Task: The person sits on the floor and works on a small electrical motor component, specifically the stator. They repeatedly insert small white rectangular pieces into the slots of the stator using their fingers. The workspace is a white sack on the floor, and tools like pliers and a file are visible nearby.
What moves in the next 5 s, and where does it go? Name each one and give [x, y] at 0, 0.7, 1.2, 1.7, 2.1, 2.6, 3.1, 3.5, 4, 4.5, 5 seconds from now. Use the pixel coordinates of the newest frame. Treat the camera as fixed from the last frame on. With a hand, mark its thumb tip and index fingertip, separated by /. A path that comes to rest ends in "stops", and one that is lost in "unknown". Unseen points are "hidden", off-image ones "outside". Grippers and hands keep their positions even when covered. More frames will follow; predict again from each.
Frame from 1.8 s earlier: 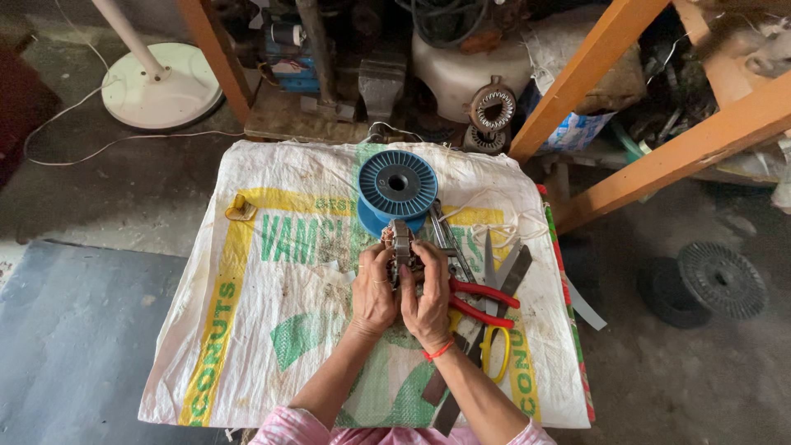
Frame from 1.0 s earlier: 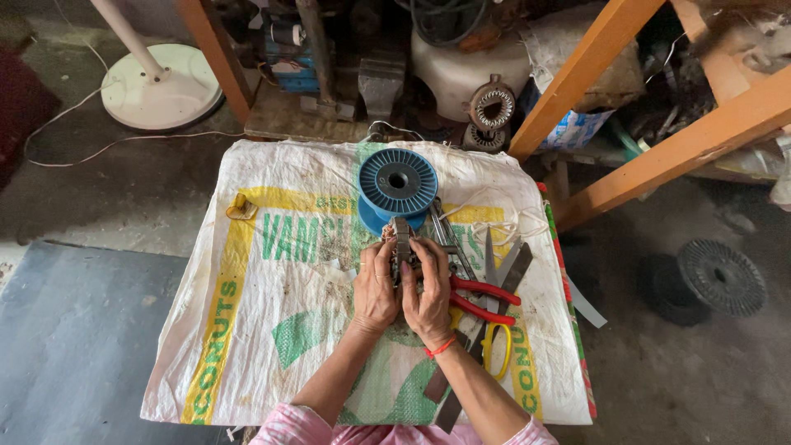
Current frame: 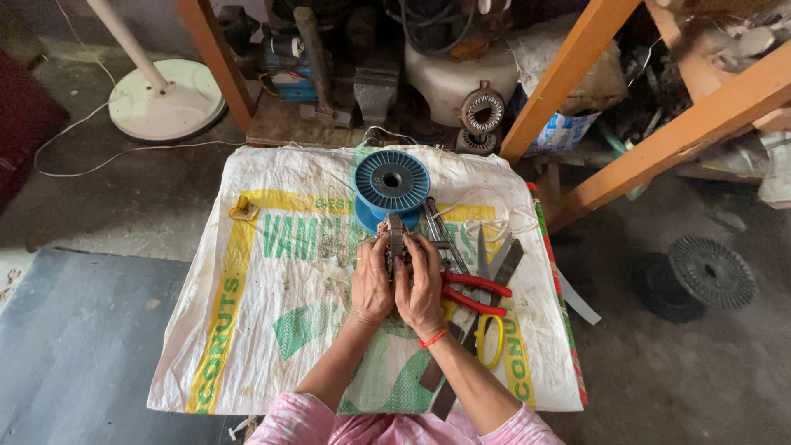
small white insulation piece: hidden hidden hidden hidden hidden hidden hidden [350, 270] [345, 269] [337, 281] [365, 277]
left hand: [396, 262]/[385, 235] [400, 264]/[387, 235] [403, 263]/[389, 232] [404, 263]/[390, 231] [402, 263]/[389, 231] [403, 264]/[387, 231] [403, 264]/[386, 230] [370, 281]/[340, 245] [351, 277]/[345, 263] [351, 283]/[345, 277] [369, 279]/[361, 275]
right hand: [400, 259]/[406, 235] [403, 262]/[410, 239] [402, 262]/[419, 233] [403, 261]/[417, 233] [399, 260]/[416, 232] [396, 261]/[414, 231] [396, 262]/[415, 233] [401, 266]/[415, 236] [402, 268]/[420, 240] [378, 291]/[392, 266] [363, 306]/[381, 275]

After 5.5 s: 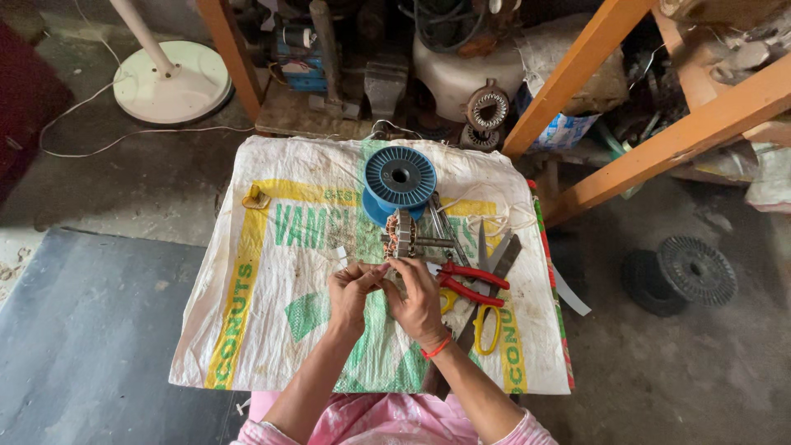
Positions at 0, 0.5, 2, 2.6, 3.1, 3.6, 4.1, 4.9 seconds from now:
small white insulation piece: [381, 272] [387, 271] [409, 231] [406, 238] [404, 238] [402, 238] [403, 237] [402, 243]
left hand: [382, 268]/[383, 269] [384, 270]/[385, 274] [399, 269]/[390, 210] [390, 270]/[397, 223] [392, 271]/[396, 231] stops
right hand: [386, 279]/[392, 257] [391, 277]/[395, 270] [413, 232]/[417, 231] [410, 237]/[415, 238] stops

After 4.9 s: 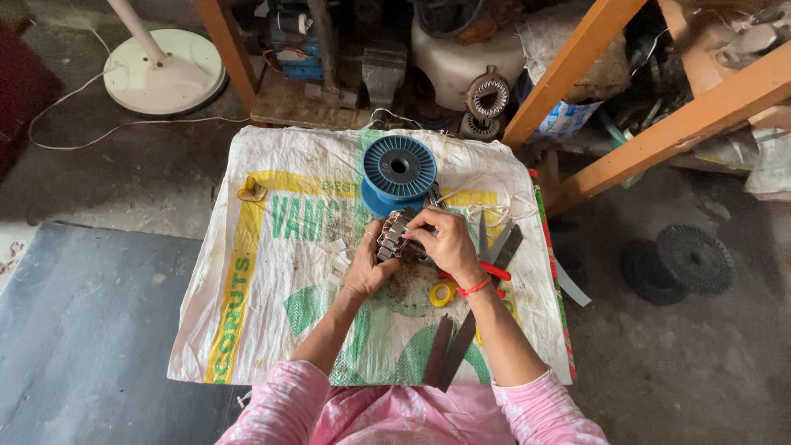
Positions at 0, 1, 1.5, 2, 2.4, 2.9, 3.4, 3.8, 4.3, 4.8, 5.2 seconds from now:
left hand: [394, 263]/[393, 219] [394, 262]/[398, 219] [393, 263]/[398, 220] [394, 263]/[399, 222] [393, 264]/[398, 222] [393, 262]/[397, 220] [393, 261]/[397, 217] [393, 262]/[397, 217] [395, 261]/[397, 222] [398, 265]/[388, 213] [416, 266]/[395, 222]
right hand: [408, 232]/[411, 228] [411, 240]/[402, 214] [410, 237]/[403, 214] [407, 235]/[402, 218] [411, 239]/[403, 216] [408, 233]/[401, 214] [412, 236]/[397, 222] [409, 237]/[402, 224] [411, 236]/[393, 216] [439, 227]/[437, 221] [444, 226]/[442, 222]

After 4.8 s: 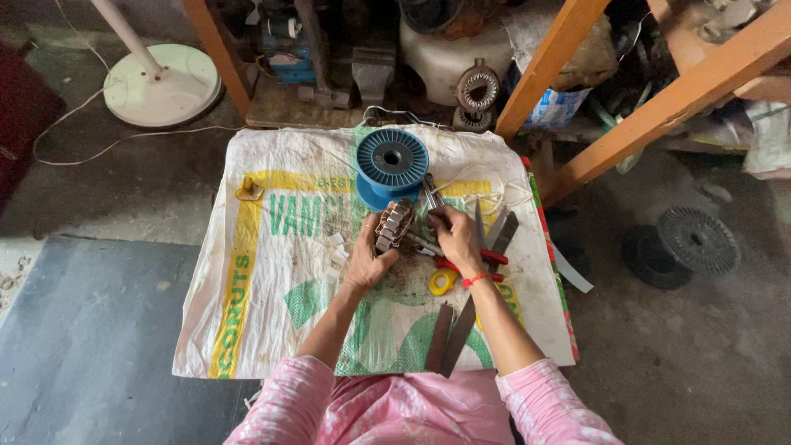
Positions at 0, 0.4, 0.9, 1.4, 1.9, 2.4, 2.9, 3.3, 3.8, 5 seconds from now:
left hand: [393, 255]/[383, 205] [411, 255]/[390, 214] [388, 226]/[374, 193] [401, 243]/[404, 196] [396, 264]/[400, 199] [410, 258]/[399, 188] [412, 260]/[395, 187] [416, 256]/[390, 186] [415, 256]/[387, 185] [403, 253]/[387, 193]
right hand: [433, 218]/[431, 212] [438, 216]/[436, 212] [424, 229]/[425, 222] [429, 232]/[421, 223] [433, 222]/[426, 206] [439, 212]/[436, 201] [429, 219]/[430, 206] [427, 218]/[430, 205] [443, 205]/[436, 201] [425, 221]/[424, 210]

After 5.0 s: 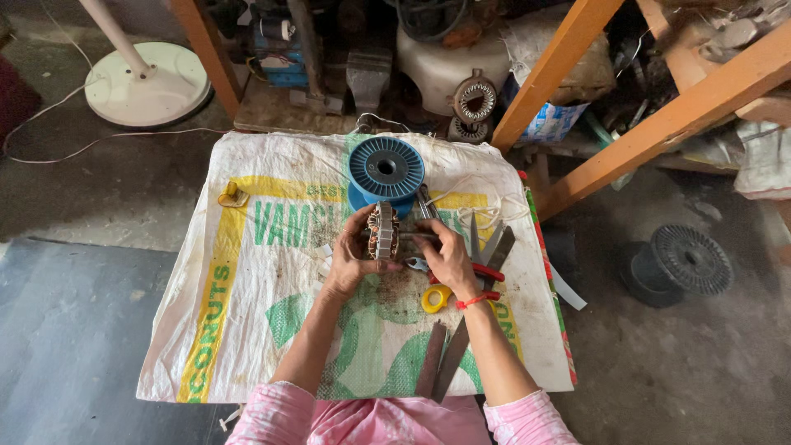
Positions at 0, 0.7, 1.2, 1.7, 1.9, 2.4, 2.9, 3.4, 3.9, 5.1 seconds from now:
small white insulation piece: hidden hidden hidden hidden [324, 273] [315, 289] [361, 267] [389, 266] [392, 266] [401, 222]
left hand: [392, 272]/[376, 208] [396, 274]/[380, 209] [399, 273]/[379, 205] [360, 260]/[331, 226] [317, 264]/[295, 247] [331, 294]/[307, 283] [355, 265]/[356, 265] [381, 264]/[382, 269] [386, 269]/[387, 265] [409, 265]/[353, 200]
right hand: [416, 237]/[415, 226] [425, 241]/[420, 231] [418, 234]/[425, 212] [438, 222]/[444, 207] [439, 223]/[444, 209] [435, 224]/[443, 211] [427, 243]/[445, 224] [391, 277]/[398, 252] [397, 277]/[395, 267] [409, 223]/[407, 218]

